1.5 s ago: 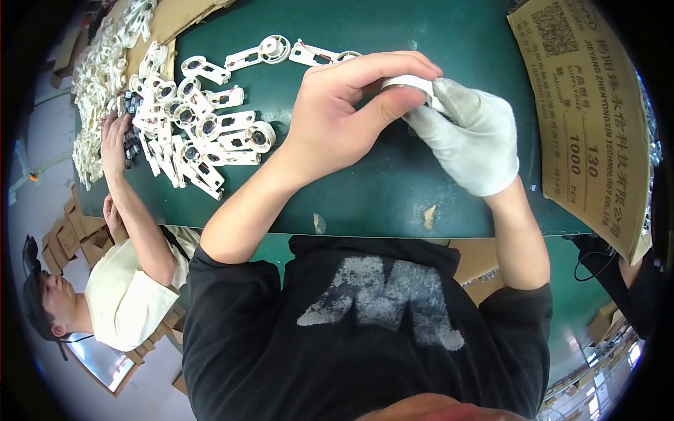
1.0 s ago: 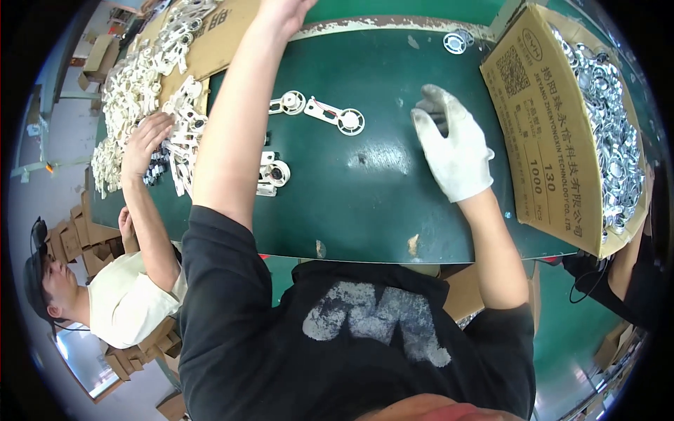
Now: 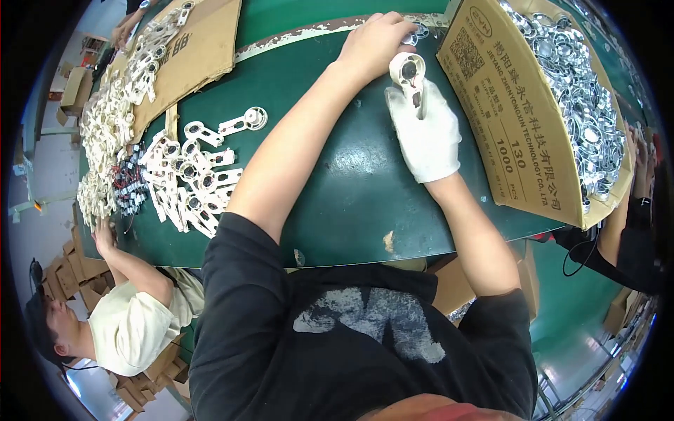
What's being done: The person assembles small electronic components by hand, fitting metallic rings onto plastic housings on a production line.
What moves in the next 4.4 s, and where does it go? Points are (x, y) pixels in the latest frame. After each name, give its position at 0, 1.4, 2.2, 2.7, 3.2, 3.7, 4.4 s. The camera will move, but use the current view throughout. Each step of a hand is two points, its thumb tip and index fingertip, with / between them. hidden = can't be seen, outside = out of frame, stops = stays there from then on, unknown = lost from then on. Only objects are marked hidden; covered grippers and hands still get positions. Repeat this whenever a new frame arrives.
white plastic housing: (410, 80) (357, 140) hidden hidden hidden hidden hidden
white plastic housing: (245, 121) (245, 121) (245, 121) (407, 81) (394, 91) (353, 125) (351, 131)
chrome ring cap: (410, 38) (354, 144) hidden hidden hidden hidden hidden
chrome ring cap: (421, 31) (421, 31) (421, 31) (421, 31) (371, 66) (317, 114) (311, 112)
left hand: (414, 51)/(415, 28) (348, 145)/(360, 122) (267, 123)/(262, 91) (401, 50)/(406, 50) (390, 44)/(379, 45) (319, 98)/(315, 94) (355, 131)/(354, 122)
right hand: (389, 93)/(403, 85) (342, 155)/(345, 141) (364, 134)/(367, 111) (385, 98)/(398, 88) (385, 104)/(397, 94) (368, 134)/(368, 117) (367, 140)/(362, 126)

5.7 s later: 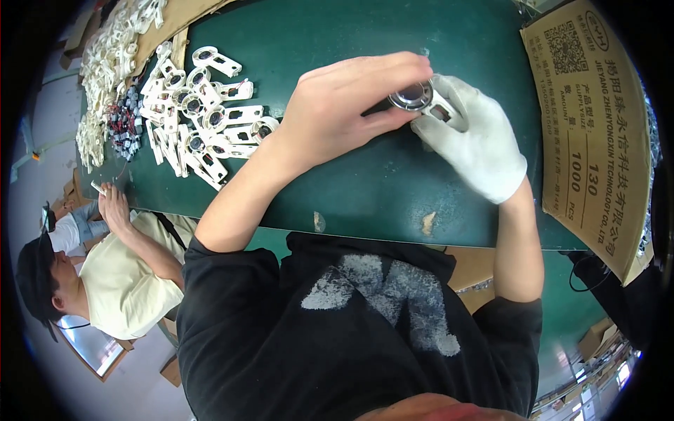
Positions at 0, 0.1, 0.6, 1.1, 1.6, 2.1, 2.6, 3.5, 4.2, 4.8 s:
white plastic housing: (425, 101) (439, 109) (419, 91) hidden hidden hidden hidden hidden hidden hidden
left hand: (405, 104)/(428, 67) (408, 118)/(440, 86) (416, 99)/(430, 74) outside (454, 43)/(461, 45) (448, 46)/(456, 47) (457, 41)/(467, 39) unknown
right hand: (420, 110)/(422, 94) (406, 120)/(408, 116) (397, 107)/(405, 89) (440, 76)/(446, 52) (527, 417)/outside unknown

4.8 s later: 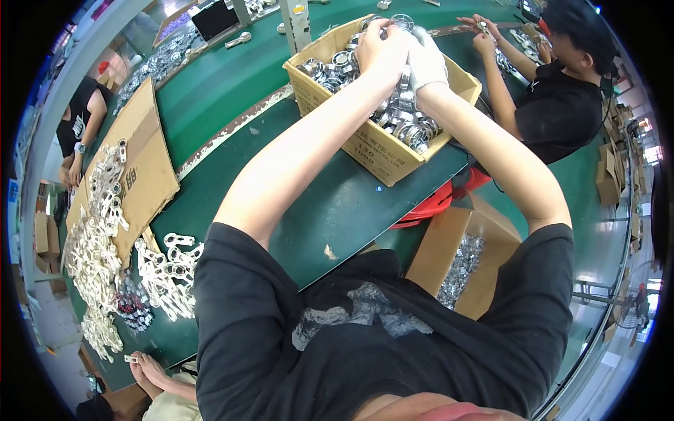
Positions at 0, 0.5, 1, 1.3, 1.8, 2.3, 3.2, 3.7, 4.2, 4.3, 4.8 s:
handful of chrome rings: (400, 32) (404, 10) (332, 70) (242, 114) (262, 153) (274, 154) (275, 158) (279, 170) (291, 177) stops
chrome ring cap: hidden hidden hidden hidden hidden hidden (242, 94) (255, 86) (266, 80) (268, 79) (286, 96)
left hand: (393, 26)/(389, 22) (397, 0)/outside outside (229, 104)/(226, 89) (260, 163)/(251, 151) (267, 169)/(259, 153) (287, 159)/(273, 140) (272, 174)/(260, 152) (261, 104)/(258, 94) (267, 88)/(269, 67) (277, 103)/(286, 95)
right hand: (401, 30)/(401, 30) (409, 11)/(406, 6) outside (235, 106)/(240, 97) (262, 163)/(261, 149) (276, 161)/(279, 152) (297, 137)/(292, 131) (301, 139)/(293, 137) (303, 177)/(296, 168) (313, 212)/(303, 198) (458, 102)/(454, 90)

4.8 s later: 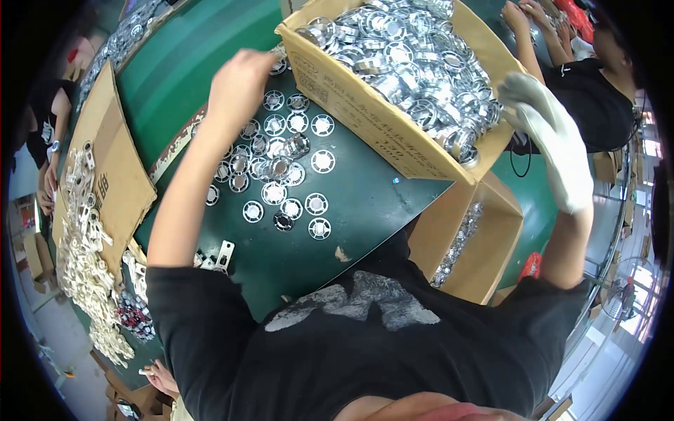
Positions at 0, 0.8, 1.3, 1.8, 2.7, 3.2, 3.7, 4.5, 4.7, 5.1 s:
handful of chrome rings: hidden hidden (441, 21) (436, 11) outside (335, 67) (318, 123) (323, 114) (311, 119) (336, 155)
left hand: (263, 69)/(275, 58) outside outside outside outside unknown
right hand: (520, 107)/(507, 81) (452, 97)/(449, 46) (456, 5)/(446, 10) outside outside outside (310, 125)/(318, 109) (325, 132)/(330, 112) (314, 149)/(311, 129) (327, 168)/(322, 157)

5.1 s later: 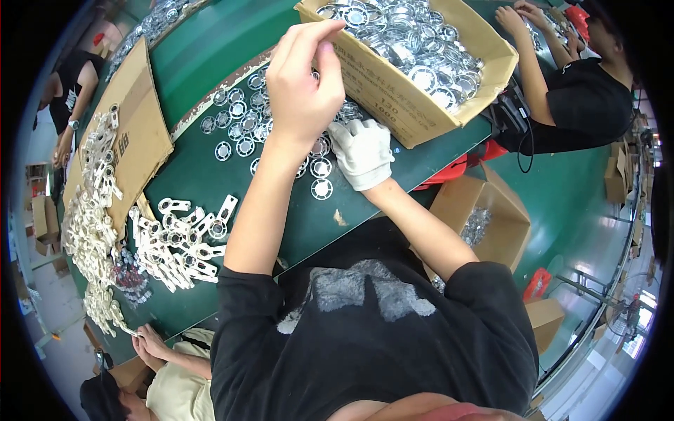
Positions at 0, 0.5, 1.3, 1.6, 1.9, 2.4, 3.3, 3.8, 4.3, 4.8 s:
handful of chrome rings: hidden hidden (404, 21) (411, 6) (423, 10) (429, 2) outside (276, 60) (247, 140) (258, 147)
left hand: (327, 45)/(342, 25) (384, 15)/(358, 0) outside/(401, 14) outside/(411, 10) outside/(414, 4) outside outside (206, 0)/outside (233, 151)/(221, 144) (237, 160)/(229, 145)
right hand: (333, 139)/(330, 128) (424, 129)/(423, 45) (420, 6)/(420, 14) outside/(411, 6) (425, 2)/(413, 9) outside outside (241, 12)/outside (239, 163)/(238, 134) (251, 154)/(245, 132)

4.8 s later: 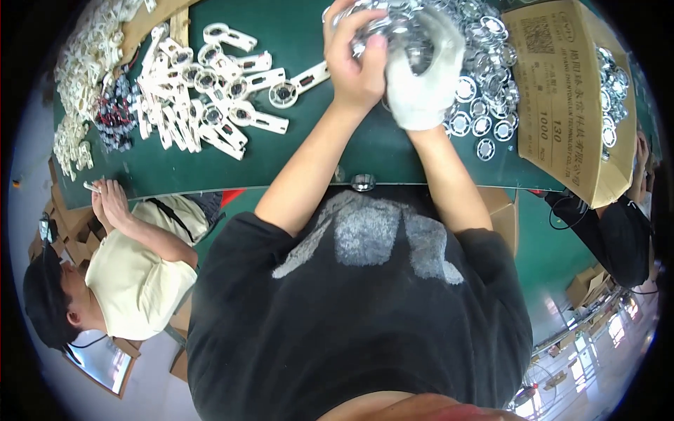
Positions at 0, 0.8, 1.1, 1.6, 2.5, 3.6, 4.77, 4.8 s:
white plastic housing: (297, 85) (297, 85) (297, 85) (297, 85) (404, 71) (408, 90) (422, 79) (427, 77)
handful of chrome rings: (398, 34) (390, 69) (386, 59) (365, 70) stops
chrome ring cap: hidden hidden hidden hidden (373, 118) (388, 86) (412, 83) (417, 78)
left hand: (379, 31)/(378, 8) (389, 154)/(394, 112) (387, 100)/(380, 62) (291, 80)/(273, 52) (381, 133)/(370, 105) (374, 95)/(379, 61) (416, 84)/(431, 67) (417, 81)/(430, 66)
right hand: (396, 37)/(417, 13) (474, 68)/(487, 50) (477, 87)/(474, 69) (413, 73)/(397, 46) (409, 74)/(418, 40) (406, 92)/(411, 64) (407, 96)/(404, 77) (410, 93)/(406, 75)

